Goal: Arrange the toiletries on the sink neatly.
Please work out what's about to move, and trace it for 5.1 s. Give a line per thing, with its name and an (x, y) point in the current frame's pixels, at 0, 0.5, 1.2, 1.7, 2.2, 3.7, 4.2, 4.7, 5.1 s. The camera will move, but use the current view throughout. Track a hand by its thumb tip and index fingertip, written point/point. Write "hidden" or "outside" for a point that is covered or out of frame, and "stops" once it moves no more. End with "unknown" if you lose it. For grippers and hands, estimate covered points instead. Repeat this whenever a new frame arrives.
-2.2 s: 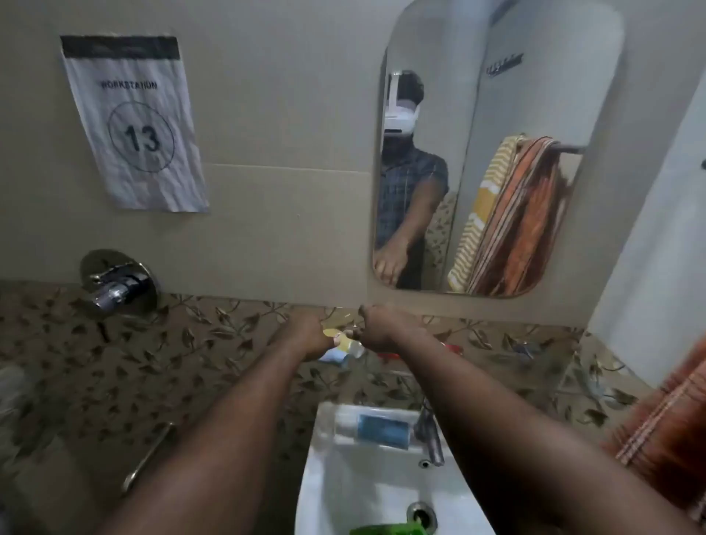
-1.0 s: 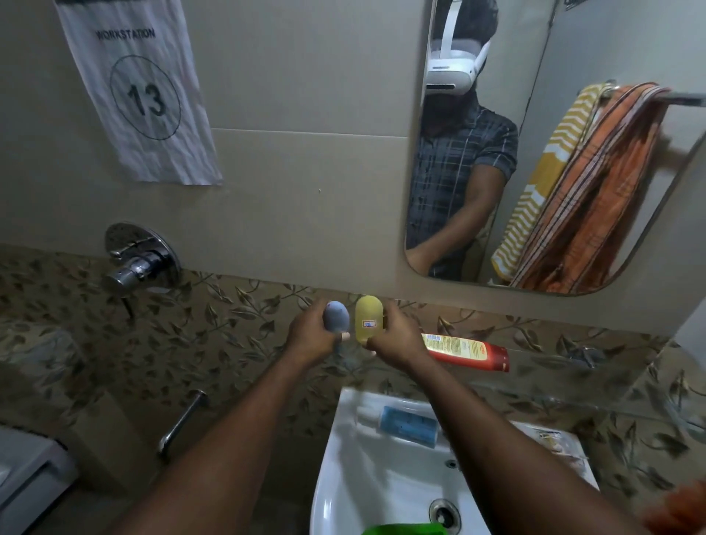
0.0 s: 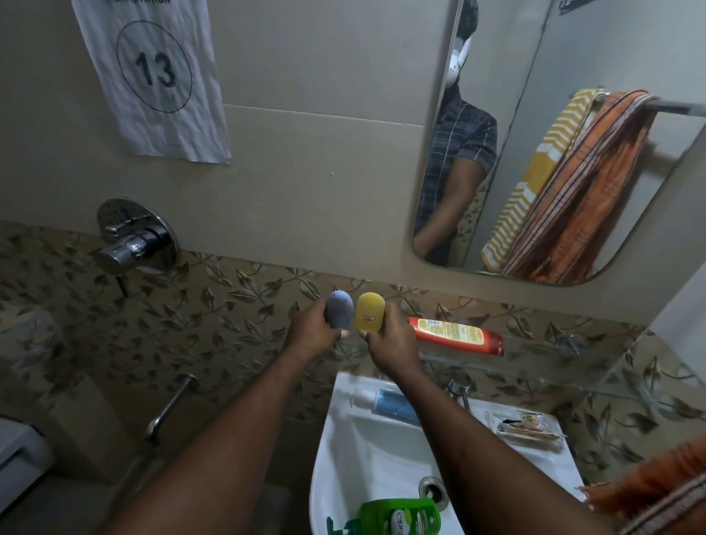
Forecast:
red conditioner bottle: (456, 335) (456, 335) (444, 335) (431, 309) (420, 307) (410, 302) stops
green pump bottle: (395, 517) (395, 517) (395, 517) (395, 517) (395, 517) (395, 517) (383, 525) (412, 509) (429, 525)
left hand: (346, 333)/(331, 302) (344, 337)/(312, 280) (418, 358)/(415, 357) (412, 342)/(411, 317) (391, 347)/(388, 352) (391, 365)/(387, 372) (379, 533)/(361, 504) (395, 508)/(396, 486) (446, 495)/(479, 464)
right hand: (362, 331)/(374, 312) (379, 326)/(400, 301) (445, 346)/(454, 328) (419, 319)/(429, 303) (410, 331)/(417, 307) (413, 342)/(434, 323) (402, 524)/(395, 498) outside/(415, 495) (438, 517)/(442, 500)

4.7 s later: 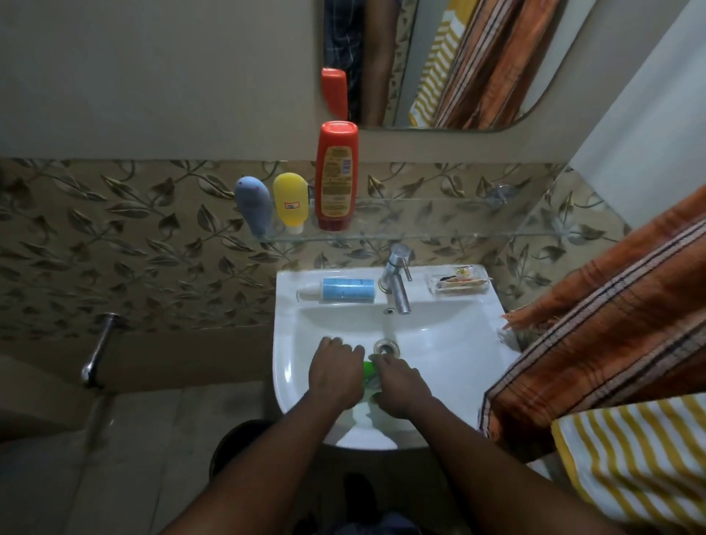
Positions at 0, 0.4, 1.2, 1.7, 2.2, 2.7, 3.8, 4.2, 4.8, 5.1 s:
green pump bottle: (370, 373) (386, 383) (558, 178) (574, 163) (578, 163) (572, 167) stops
light blue bottle with white pump: (342, 290) (342, 290) (342, 290) (342, 290) (342, 290) (342, 290) (355, 286) (448, 251) (501, 184) (505, 183)
left hand: (355, 375)/(353, 358) (398, 355)/(426, 323) (514, 224)/(512, 198) (549, 204)/(533, 185) (552, 206)/(530, 175) (444, 280)/(445, 277) (372, 296)/(355, 295) (470, 278)/(440, 257) (506, 214)/(489, 184) (503, 217)/(484, 190)
right hand: (375, 396)/(372, 359) (393, 371)/(395, 357) (540, 217)/(560, 192) (558, 209)/(567, 187) (569, 198)/(582, 192) (458, 278)/(457, 278) (367, 307)/(366, 297) (453, 285)/(454, 256) (494, 221)/(501, 198) (493, 225)/(500, 203)

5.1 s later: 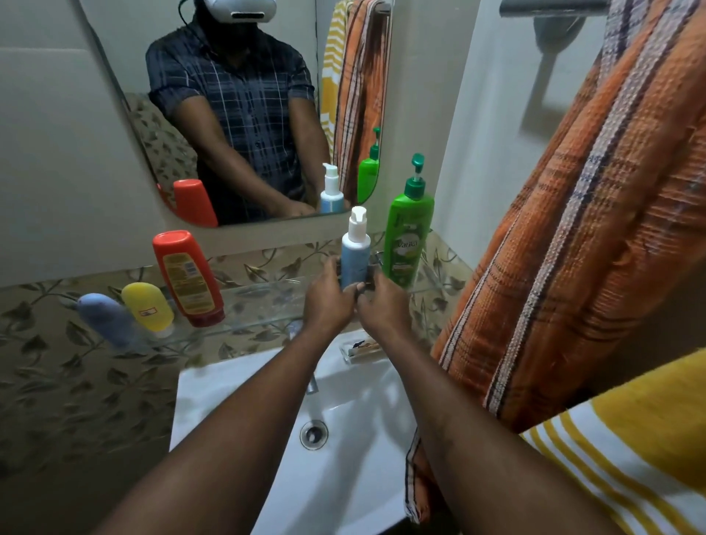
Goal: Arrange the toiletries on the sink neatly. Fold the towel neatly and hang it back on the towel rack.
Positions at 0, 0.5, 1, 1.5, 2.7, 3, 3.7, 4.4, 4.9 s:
orange striped towel: (574, 226) (574, 226) (574, 226) (574, 226) (546, 348) (531, 504) outside outside outside
left hand: (363, 283)/(343, 261) (362, 280)/(345, 263) (359, 289)/(337, 272) (489, 250)/(477, 249) outside outside outside outside outside
right hand: (359, 291)/(362, 270) (363, 301)/(373, 274) (370, 307)/(380, 286) (515, 282)/(520, 268) (554, 419)/(550, 378) unknown

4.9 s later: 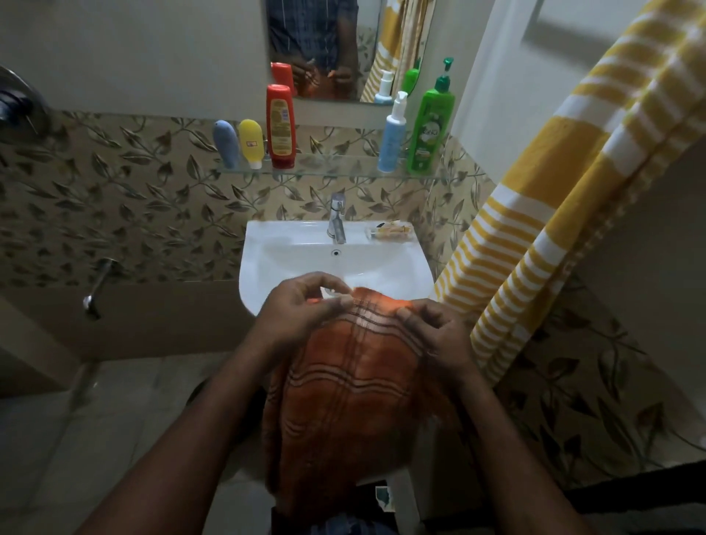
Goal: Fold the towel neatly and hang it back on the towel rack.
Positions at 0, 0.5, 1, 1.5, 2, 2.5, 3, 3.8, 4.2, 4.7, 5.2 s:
orange striped towel: (347, 392) (362, 381) (379, 374) (369, 359) (370, 367) (379, 374) (371, 382) (371, 400) (385, 392) (380, 400) (373, 382)
left hand: (356, 299)/(350, 290) (352, 272)/(354, 280) (366, 280)/(372, 283) (358, 256)/(358, 258) (375, 259)/(374, 267) (365, 261)/(367, 264) (385, 272)/(383, 275) (384, 299)/(381, 303) (373, 312)/(375, 324) (392, 304)/(384, 325) (375, 278)/(376, 282)
right hand: (395, 311)/(394, 313) (386, 343)/(392, 332) (422, 280)/(425, 281) (459, 270)/(452, 266) (389, 288)/(392, 272) (395, 291)/(411, 285) (401, 254)/(397, 266) (373, 307)/(389, 310) (432, 263)/(432, 282) (412, 269)/(406, 289) (404, 267)/(392, 274)

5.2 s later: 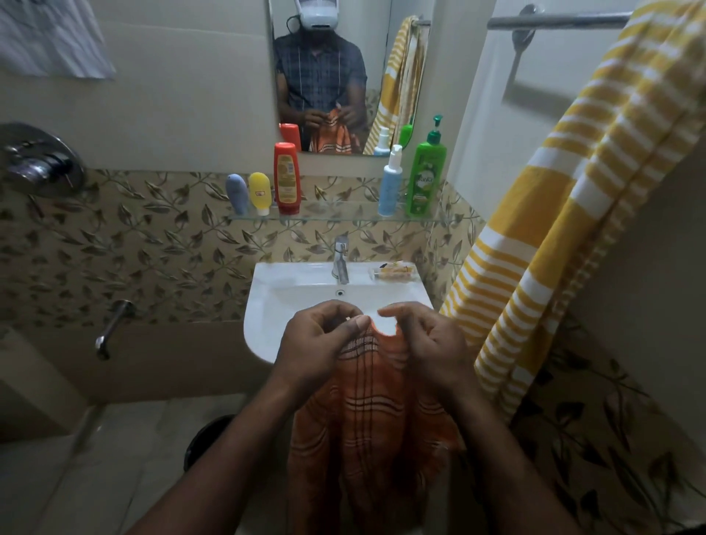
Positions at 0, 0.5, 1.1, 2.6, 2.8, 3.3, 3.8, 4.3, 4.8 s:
orange striped towel: (366, 425) (385, 409) (359, 433) (346, 432) (347, 423) (355, 415) (343, 439) (345, 422) (341, 436)
left hand: (365, 317)/(366, 321) (371, 336)/(369, 348) (363, 342)/(361, 358) (329, 359)/(334, 370) (323, 343)/(328, 354) (341, 355)/(346, 361) (352, 344)/(343, 356) (333, 342)/(335, 345) (336, 360)/(337, 362)
right hand: (392, 306)/(382, 313) (442, 268)/(432, 278) (378, 317)/(381, 323) (368, 337)/(368, 345) (380, 339)/(391, 352) (375, 327)/(376, 329) (345, 367)/(356, 366) (364, 356)/(378, 333) (356, 366)/(362, 367)

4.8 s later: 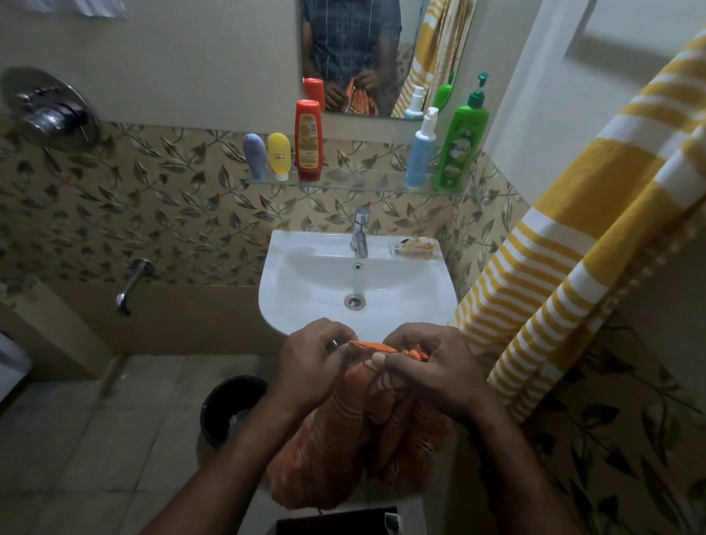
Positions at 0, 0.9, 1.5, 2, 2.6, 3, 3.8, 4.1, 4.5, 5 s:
orange striped towel: (355, 425) (374, 415) (352, 429) (360, 421) (360, 423) (373, 441) (378, 439) (372, 423) (359, 435) (368, 420)
left hand: (353, 345)/(354, 345) (353, 360)/(349, 363) (359, 347)/(350, 347) (295, 341)/(314, 332) (276, 360)/(289, 349) (371, 381)/(375, 377) (364, 364)/(370, 360) (319, 355)/(328, 348) (375, 345)/(370, 350) (330, 344)/(332, 347)
right hand: (376, 355)/(382, 357) (408, 331)/(408, 340) (372, 363)/(379, 359) (379, 373)/(386, 373) (377, 376)/(387, 381) (380, 367)/(388, 368) (391, 369)/(390, 366) (401, 363)/(401, 362) (363, 365)/(368, 356) (395, 350)/(407, 348)

